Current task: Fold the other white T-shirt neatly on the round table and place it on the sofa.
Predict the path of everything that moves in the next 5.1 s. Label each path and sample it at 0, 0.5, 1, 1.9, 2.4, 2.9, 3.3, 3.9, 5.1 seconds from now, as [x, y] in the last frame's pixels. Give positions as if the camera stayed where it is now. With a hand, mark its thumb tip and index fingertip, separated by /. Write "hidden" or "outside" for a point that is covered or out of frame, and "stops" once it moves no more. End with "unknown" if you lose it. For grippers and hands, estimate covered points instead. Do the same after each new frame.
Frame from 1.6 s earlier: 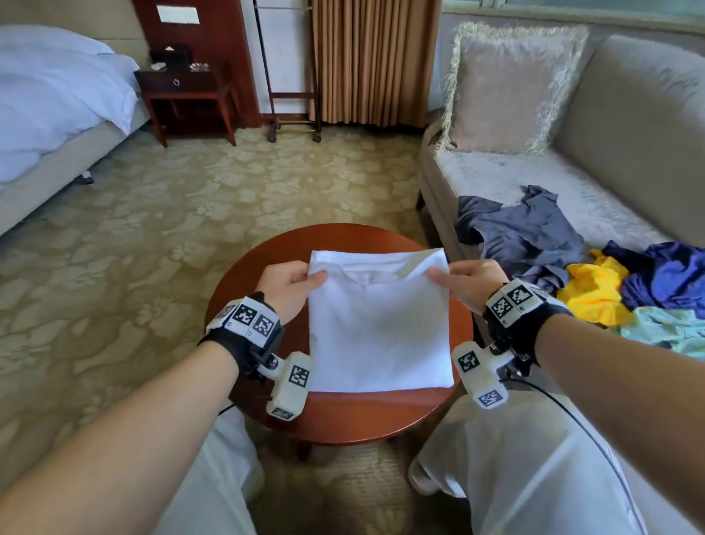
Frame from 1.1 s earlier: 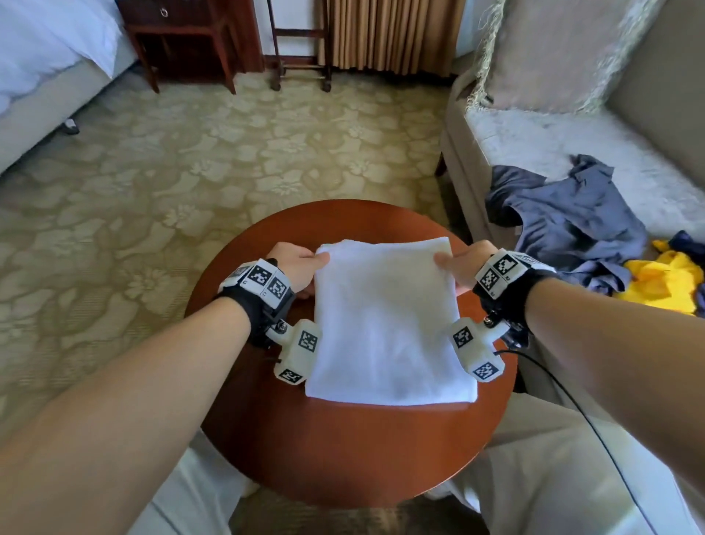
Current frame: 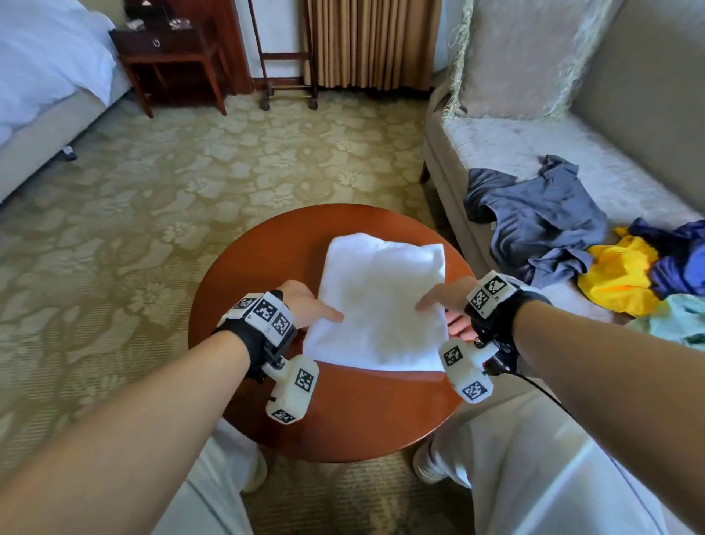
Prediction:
white T-shirt: [381, 304] [382, 349] [394, 357] [395, 352] [398, 324] [391, 329] [386, 330] [401, 334] outside
left hand: [343, 316]/[318, 311] [339, 387]/[295, 373] [322, 386]/[329, 350] [329, 334]/[331, 334] [335, 289]/[320, 311] [337, 295]/[321, 320] [371, 308]/[338, 282] [380, 323]/[329, 304] outside
right hand: [420, 309]/[441, 315] [441, 389]/[455, 395] [463, 381]/[482, 327] [476, 404]/[462, 381] [455, 301]/[465, 341] [453, 299]/[465, 324] [406, 309]/[422, 283] [440, 326]/[485, 327] outside

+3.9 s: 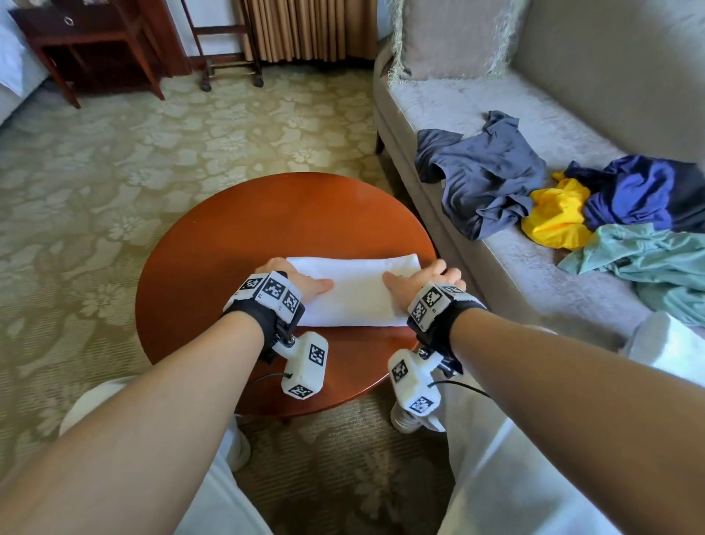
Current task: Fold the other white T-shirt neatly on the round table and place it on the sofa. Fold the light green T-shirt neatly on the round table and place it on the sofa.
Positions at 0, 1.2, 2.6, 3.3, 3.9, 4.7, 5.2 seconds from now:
white T-shirt: [354, 291] outside [693, 342] stops
light green printed T-shirt: [647, 260] [647, 260] [647, 260] [655, 266] [654, 203] [487, 113] [337, 182]
left hand: [331, 281]/[281, 271] outside/[658, 246] [699, 268]/[660, 278] outside/[696, 205] outside/[691, 145] outside [208, 54]/[188, 67]
right hand: [389, 278]/[432, 274] outside outside [700, 278]/outside outside outside outside

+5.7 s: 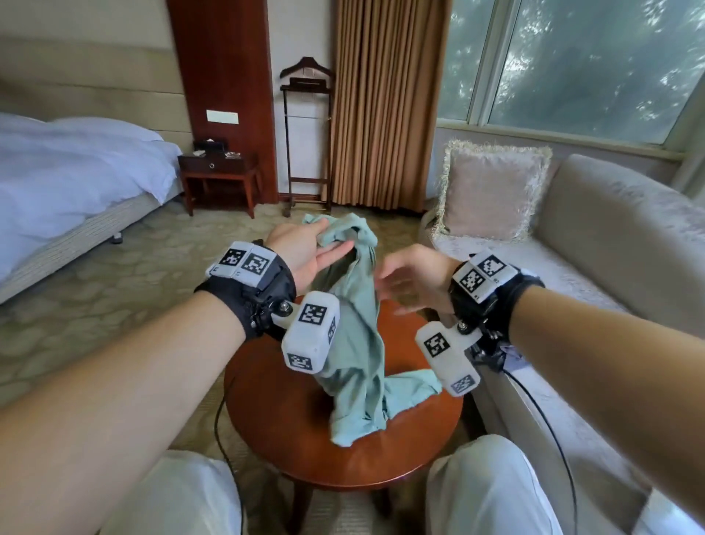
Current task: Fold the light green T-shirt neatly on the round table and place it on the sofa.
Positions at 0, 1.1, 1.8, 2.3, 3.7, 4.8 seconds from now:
light green printed T-shirt: [355, 331] [361, 315] [375, 326] [375, 319] [361, 295] [350, 370]
left hand: [329, 222]/[333, 224] [345, 244]/[353, 246] [410, 290]/[361, 247] [326, 281]/[333, 290] [251, 101]/[219, 147] [257, 274]/[265, 267]
right hand: [372, 281]/[370, 282] [375, 309]/[369, 268] [398, 224]/[385, 227] [427, 211]/[431, 204] [512, 171]/[498, 176] [440, 273]/[454, 288]

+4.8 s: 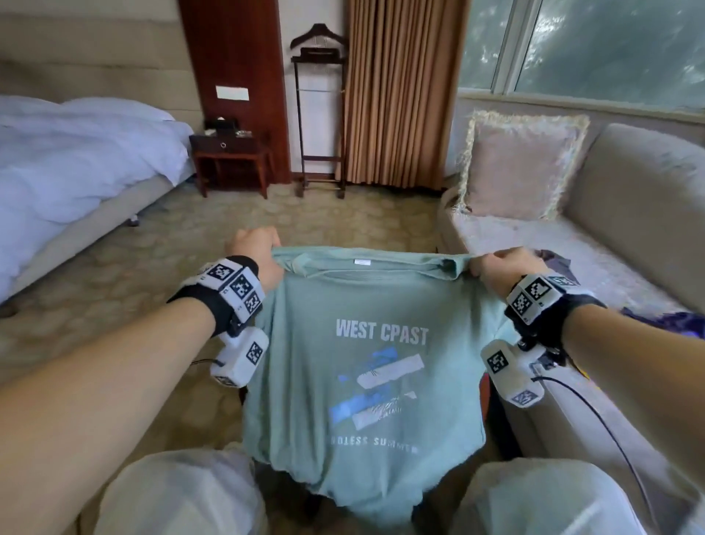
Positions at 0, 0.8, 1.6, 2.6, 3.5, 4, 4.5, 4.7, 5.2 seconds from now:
light green printed T-shirt: [369, 370] [363, 392] [362, 392] [359, 391] [363, 392] [369, 379] [368, 389] [372, 391] [347, 394]
left hand: [269, 267]/[277, 259] [302, 299]/[274, 309] [258, 331]/[241, 324] [332, 324]/[319, 294] [437, 353]/[438, 335] [446, 351]/[447, 326] [393, 294]/[397, 313] [366, 302]/[362, 312] [242, 338]/[242, 346]
right hand: [467, 265]/[482, 281] [428, 308]/[433, 308] [386, 332]/[389, 310] [412, 322]/[421, 308] [478, 344]/[487, 343] [475, 328]/[489, 324] [412, 343]/[415, 340] [405, 339]/[407, 340] [288, 344]/[304, 320]

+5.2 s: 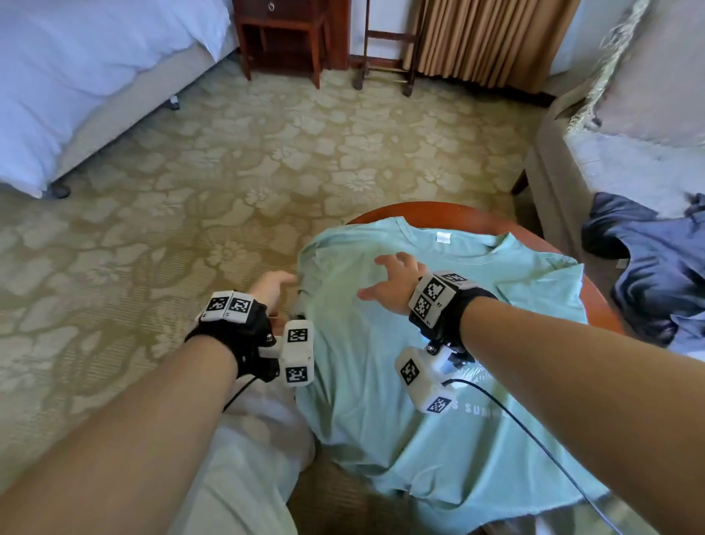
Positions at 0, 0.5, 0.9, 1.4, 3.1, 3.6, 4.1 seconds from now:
light green printed T-shirt: [430, 364] [421, 361] [421, 361] [442, 360] [458, 290] [445, 369] [438, 373]
left hand: [297, 273]/[296, 281] [295, 286]/[306, 291] [286, 270]/[279, 249] [393, 302]/[389, 294] [349, 166]/[357, 150] [334, 302]/[338, 285] [374, 314]/[377, 293]
right hand: [358, 289]/[378, 257] [339, 320]/[357, 266] [349, 294]/[375, 261] [462, 275]/[488, 273] unknown

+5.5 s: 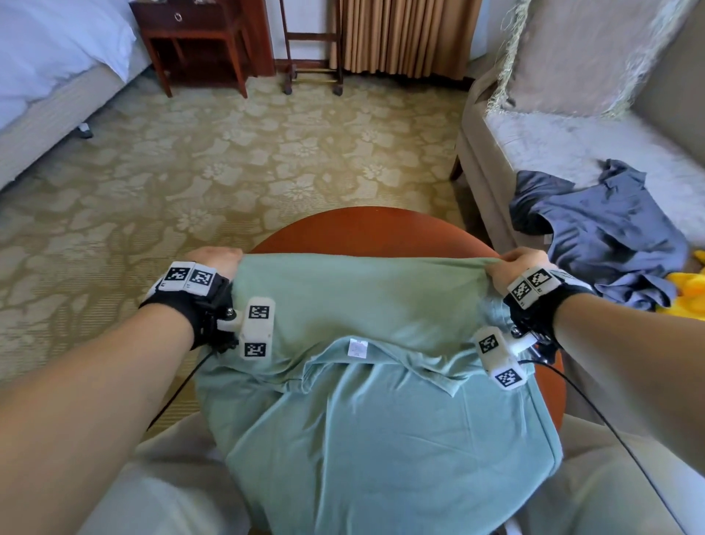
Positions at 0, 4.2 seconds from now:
light green printed T-shirt: [377, 375] [366, 320]
left hand: [241, 249]/[243, 257] [241, 277]/[238, 256]
right hand: [492, 267]/[493, 264] [476, 270]/[489, 271]

